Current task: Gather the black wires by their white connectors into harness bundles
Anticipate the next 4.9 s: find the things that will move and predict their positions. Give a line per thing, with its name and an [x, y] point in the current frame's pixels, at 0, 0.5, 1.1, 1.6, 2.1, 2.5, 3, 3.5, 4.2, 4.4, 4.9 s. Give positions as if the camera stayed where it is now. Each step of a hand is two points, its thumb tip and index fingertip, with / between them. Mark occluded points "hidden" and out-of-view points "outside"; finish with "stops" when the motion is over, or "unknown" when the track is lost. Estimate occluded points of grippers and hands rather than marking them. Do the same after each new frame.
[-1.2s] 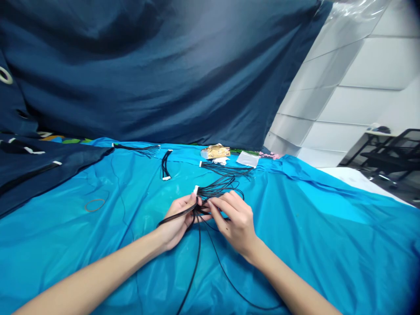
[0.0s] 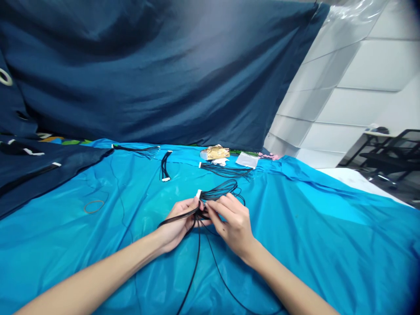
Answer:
black wire harness with white connectors: [207, 198] [201, 192] [201, 192] [199, 192] [201, 195] [203, 195] [203, 195] [204, 195] [206, 197] stops
left hand: [201, 199]/[204, 209] [190, 192]/[193, 194] [191, 191]/[193, 196] [191, 191]/[193, 195] [193, 192]/[197, 199] [194, 193]/[198, 199] [195, 193]/[199, 201] [197, 194]/[199, 202] [201, 199]/[204, 209] [201, 200]/[203, 209] [203, 202]/[205, 211]
right hand: [210, 207]/[205, 209] [198, 224]/[192, 222] [200, 219]/[195, 218] [220, 195]/[214, 192] [213, 205]/[208, 204] [212, 204]/[208, 205] [213, 200]/[209, 205] [211, 202]/[206, 211] [209, 205]/[206, 210] stops

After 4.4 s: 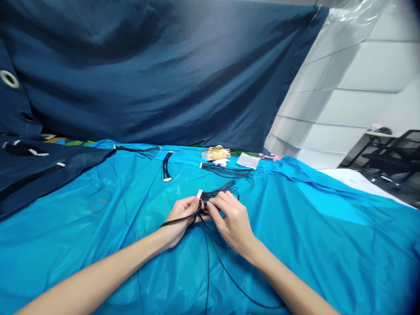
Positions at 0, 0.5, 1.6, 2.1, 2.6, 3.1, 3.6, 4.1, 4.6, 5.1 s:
black wire harness with white connectors: [207, 197] [208, 198] [196, 185] [194, 185] [205, 194] [205, 196] [205, 196] [205, 196] [205, 197] [208, 199]
left hand: [202, 199]/[204, 208] [204, 201]/[206, 211] [182, 182]/[186, 187] [182, 184]/[185, 187] [195, 193]/[199, 199] [198, 195]/[202, 202] [198, 196]/[202, 202] [198, 196]/[202, 202] [198, 196]/[203, 204] [202, 200]/[208, 209]
right hand: [210, 204]/[207, 210] [209, 206]/[206, 211] [218, 199]/[216, 197] [212, 212]/[203, 208] [218, 201]/[213, 198] [215, 205]/[212, 204] [212, 206]/[211, 206] [211, 206]/[210, 207] [211, 208]/[210, 208] [209, 209]/[206, 208]

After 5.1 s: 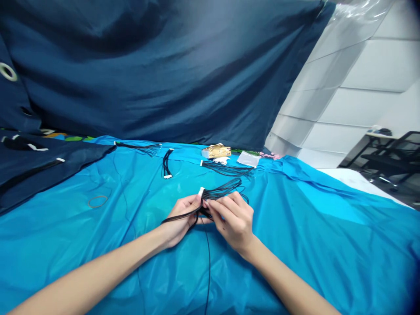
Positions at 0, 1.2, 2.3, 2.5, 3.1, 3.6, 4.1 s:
black wire harness with white connectors: [209, 195] [204, 191] [207, 195] [208, 195] [211, 200] [220, 211] [234, 193]
left hand: [203, 197]/[209, 206] [196, 188]/[200, 196] [200, 193]/[205, 200] [200, 194]/[204, 201] [203, 193]/[206, 200] [203, 205]/[207, 192] [206, 208]/[207, 180]
right hand: [210, 205]/[208, 205] [215, 197]/[212, 200] [212, 199]/[210, 206] [212, 201]/[210, 206] [210, 201]/[210, 187] [233, 183]/[227, 177] [274, 163]/[276, 165]

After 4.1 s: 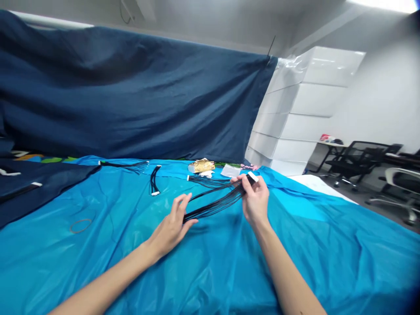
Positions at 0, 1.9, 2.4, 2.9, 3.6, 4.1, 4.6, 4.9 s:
black wire harness with white connectors: [217, 205] [295, 214] stops
black wire harness with white connectors: [12, 195] outside outside outside [215, 237] [194, 232] [191, 241] [199, 218]
left hand: [193, 221]/[192, 195] outside outside [47, 164]/[37, 172] [207, 222]/[216, 233] [199, 220]/[201, 222] [188, 202]/[193, 206] [198, 217]/[203, 223]

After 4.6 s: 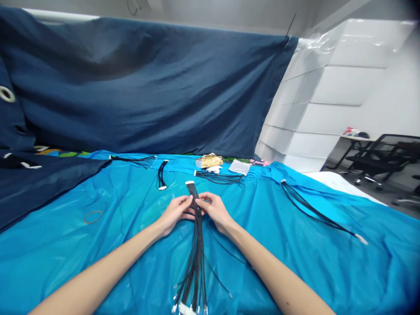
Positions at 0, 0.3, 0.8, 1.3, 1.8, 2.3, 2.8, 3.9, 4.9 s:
black wire harness with white connectors: [198, 241] [204, 216] [213, 207] [205, 204] [202, 199] [204, 196] [205, 174] [183, 196] [174, 191]
left hand: [194, 198]/[199, 202] [204, 214]/[210, 220] [204, 230]/[212, 220] [204, 229]/[206, 212] [198, 217]/[202, 207] [193, 201]/[192, 198] [171, 197]/[176, 178] [170, 177]/[174, 185] [160, 170]/[165, 171]
right hand: [195, 200]/[197, 200] [217, 184]/[219, 186] [222, 183]/[227, 178] [209, 191]/[213, 186] [193, 211]/[200, 218] [206, 193]/[202, 195] [228, 182]/[223, 182] [217, 193]/[215, 195] [198, 213]/[197, 213]

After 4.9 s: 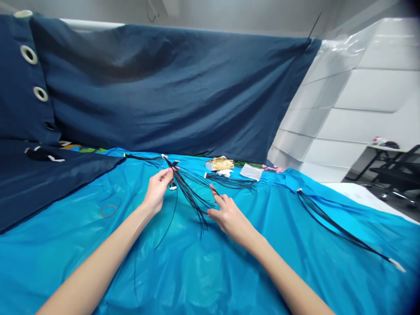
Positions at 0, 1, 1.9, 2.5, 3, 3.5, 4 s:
black wire harness with white connectors: [187, 190] [180, 198] [180, 197] [173, 189] [175, 188] [208, 195] [204, 264]
left hand: [174, 169]/[178, 169] [170, 172]/[172, 169] [178, 176]/[176, 171] [183, 178]/[171, 171] [183, 174]/[170, 165] [211, 193]/[210, 202] unknown
right hand: [209, 214]/[208, 214] [204, 229]/[207, 239] [216, 207]/[220, 220] [231, 189]/[224, 191] [251, 182]/[245, 180] [292, 174]/[281, 178] [222, 209]/[205, 212]

